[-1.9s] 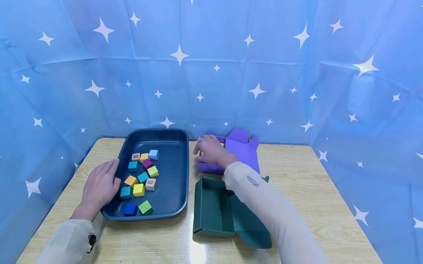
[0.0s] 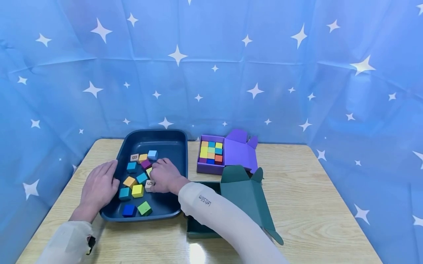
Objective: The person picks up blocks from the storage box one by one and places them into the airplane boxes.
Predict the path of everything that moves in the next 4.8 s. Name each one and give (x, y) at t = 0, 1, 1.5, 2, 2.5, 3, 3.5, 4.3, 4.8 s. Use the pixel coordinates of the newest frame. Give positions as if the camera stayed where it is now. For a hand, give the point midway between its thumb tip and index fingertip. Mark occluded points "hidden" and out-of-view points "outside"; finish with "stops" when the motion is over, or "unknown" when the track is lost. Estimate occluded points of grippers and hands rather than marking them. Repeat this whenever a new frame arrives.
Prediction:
wooden number block: (150, 186) (173, 158) (204, 150) (217, 155) (218, 159) (217, 161) (218, 162) hidden hidden
right hand: (157, 188) (179, 158) (210, 151) (223, 156) (224, 161) (224, 162) (226, 161) (203, 161) (210, 163)

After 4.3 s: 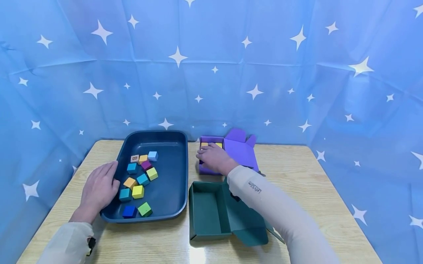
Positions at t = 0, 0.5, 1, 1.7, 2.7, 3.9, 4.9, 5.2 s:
purple cardboard box: (225, 155) (228, 155) (241, 154) (258, 152) (282, 154) (287, 153) stops
right hand: (203, 162) (210, 163) (225, 162) (242, 162) (268, 161) (272, 160) (212, 183) (200, 212)

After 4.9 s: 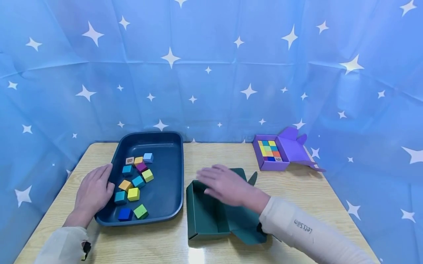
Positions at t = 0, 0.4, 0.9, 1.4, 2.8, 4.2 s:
dark green cardboard box: (226, 209) (226, 208) (230, 198) (230, 184) (227, 178) (228, 179)
right hand: (207, 183) (195, 212) (202, 214) (205, 201) (235, 200) (240, 200)

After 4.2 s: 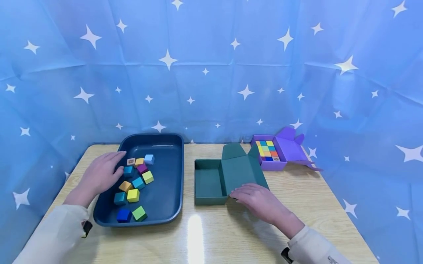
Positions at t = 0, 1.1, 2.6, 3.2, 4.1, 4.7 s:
light blue block: (149, 159) (150, 159) (189, 153) (204, 163) (205, 169) (205, 170)
left hand: (130, 161) (155, 158) (196, 152) (210, 162) (209, 168) (210, 165)

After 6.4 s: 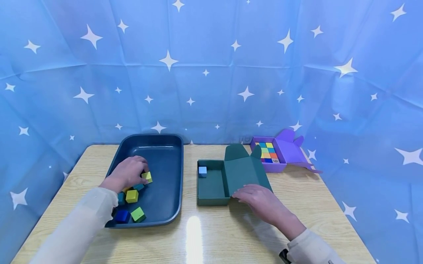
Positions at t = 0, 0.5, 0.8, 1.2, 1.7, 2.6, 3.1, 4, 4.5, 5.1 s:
lime yellow block: (147, 177) (150, 172) (160, 164) (178, 158) (199, 158) (211, 168) (210, 172) stops
left hand: (153, 179) (157, 171) (165, 163) (183, 157) (205, 157) (215, 169) (214, 172) (172, 150) (143, 168) (144, 172)

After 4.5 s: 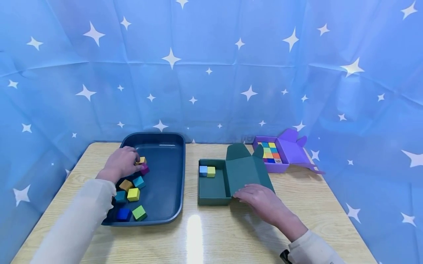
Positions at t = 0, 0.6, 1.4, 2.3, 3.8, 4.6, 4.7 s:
magenta block: (144, 169) (144, 169) (163, 156) (206, 159) (221, 168) (221, 172) (221, 172)
left hand: (145, 166) (146, 171) (165, 157) (211, 161) (224, 168) stops

